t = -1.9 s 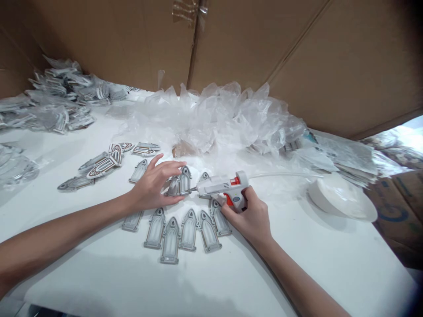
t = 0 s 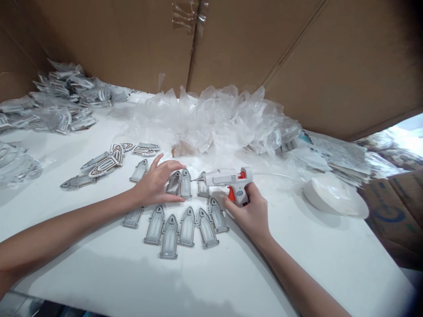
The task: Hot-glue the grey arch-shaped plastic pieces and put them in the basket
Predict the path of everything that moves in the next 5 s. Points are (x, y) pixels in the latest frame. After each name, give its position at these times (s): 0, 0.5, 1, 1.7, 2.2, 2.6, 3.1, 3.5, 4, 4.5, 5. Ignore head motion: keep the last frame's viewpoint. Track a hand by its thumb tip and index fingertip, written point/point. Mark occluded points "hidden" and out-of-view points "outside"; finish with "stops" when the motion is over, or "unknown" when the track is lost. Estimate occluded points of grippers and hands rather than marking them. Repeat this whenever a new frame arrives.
white hot glue gun with red trigger: (230, 180) (234, 178) (239, 175) (249, 175) (243, 176) (242, 175) (242, 176) (235, 179) (223, 188) stops
grey arch-shaped plastic piece: (203, 186) (203, 186) (203, 186) (204, 184) (185, 182) (179, 180) (180, 183) stops
left hand: (183, 200)/(184, 168) (186, 203)/(189, 171) (193, 204)/(200, 167) (203, 196)/(209, 163) (188, 195)/(183, 165) (179, 196)/(180, 165) (179, 199)/(182, 166) (180, 195)/(186, 167) (178, 196)/(185, 172) stops
right hand: (225, 195)/(239, 196) (228, 194)/(241, 194) (232, 193)/(242, 191) (237, 191)/(245, 187) (233, 192)/(244, 190) (232, 191)/(242, 189) (231, 192)/(241, 190) (228, 195)/(240, 194) (221, 200)/(235, 200) stops

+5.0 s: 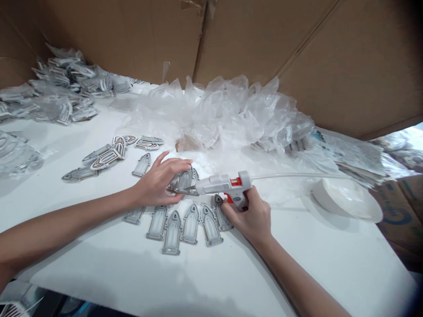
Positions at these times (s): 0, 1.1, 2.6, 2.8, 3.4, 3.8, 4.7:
grey arch-shaped plastic piece: (184, 180) (184, 181) (181, 176) (183, 181) (184, 190) stops
left hand: (181, 191)/(190, 169) (181, 190)/(189, 169) (180, 187)/(184, 165) (182, 194)/(187, 166) (183, 205)/(189, 168) stops

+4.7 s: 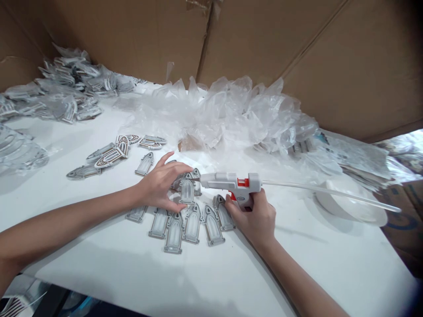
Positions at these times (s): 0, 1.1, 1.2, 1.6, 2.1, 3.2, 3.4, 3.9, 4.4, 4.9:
white hot glue gun with red trigger: (235, 184) (244, 178) (247, 176) (260, 175) (263, 175) (260, 177) stops
grey arch-shaped plastic piece: (187, 188) (187, 183) (189, 184) (204, 180) (208, 182) stops
left hand: (187, 205)/(193, 170) (186, 197)/(188, 174) (187, 199)/(190, 173) (204, 195)/(206, 163) (220, 182)/(220, 163) (212, 175)/(208, 175) (207, 173)/(204, 174) (186, 158)/(185, 159) (175, 152)/(178, 156) (194, 170)/(199, 168)
right hand: (230, 195)/(244, 194) (234, 193)/(248, 191) (235, 192)/(249, 190) (244, 190)/(260, 191) (247, 191)/(261, 189) (243, 194)/(257, 190) (244, 193)/(257, 190) (244, 193)/(259, 191) (244, 194)/(258, 194) (244, 193)/(256, 190)

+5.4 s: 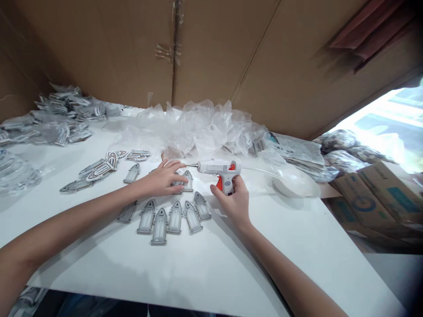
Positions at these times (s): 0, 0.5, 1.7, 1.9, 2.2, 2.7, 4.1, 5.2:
white hot glue gun with red trigger: (222, 169) (221, 170) (219, 170) (218, 171) (217, 171) (216, 171) (212, 174) (240, 197)
grey arch-shaped plastic piece: (132, 173) (132, 173) (119, 200) (124, 204) (127, 204) (133, 205) (156, 224) (155, 215)
left hand: (184, 188)/(188, 184) (138, 171)/(145, 154) (116, 212)/(136, 178) (120, 214)/(137, 180) (123, 218)/(142, 183) (131, 220)/(150, 183) (154, 244)/(172, 201) (153, 236)/(172, 195)
right hand: (213, 185)/(222, 181) (213, 185)/(223, 184) (209, 185)/(220, 183) (208, 185)/(219, 183) (208, 186)/(218, 183) (209, 186)/(219, 184) (208, 188)/(215, 181) (235, 213)/(244, 207)

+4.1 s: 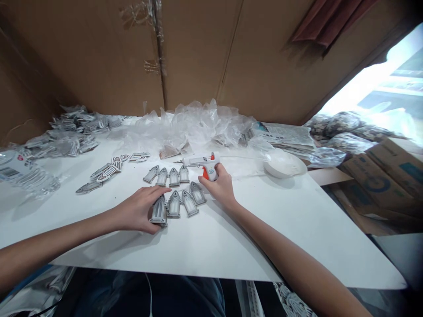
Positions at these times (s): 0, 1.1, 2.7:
white hot glue gun with red trigger: (204, 164) (231, 182) (230, 188)
grey arch-shaped plastic piece: (159, 210) (155, 201) outside
left hand: (157, 226)/(171, 190) (155, 217)/(169, 183) outside
right hand: (201, 177)/(208, 170) (228, 196)/(237, 190) outside

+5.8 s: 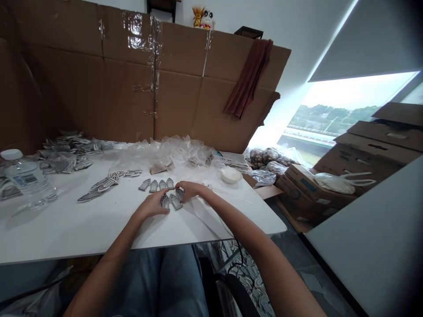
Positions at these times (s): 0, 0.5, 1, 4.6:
grey arch-shaped plastic piece: (165, 202) (145, 183) (146, 182) (234, 234)
grey arch-shaped plastic piece: (180, 195) (172, 200) (168, 180) hidden
left hand: (167, 212)/(169, 191) (148, 193)/(150, 175) (150, 187)/(153, 173) (213, 225)/(211, 207)
right hand: (184, 204)/(175, 190) (178, 214)/(167, 197) (172, 191)/(167, 181) (272, 300)/(266, 304)

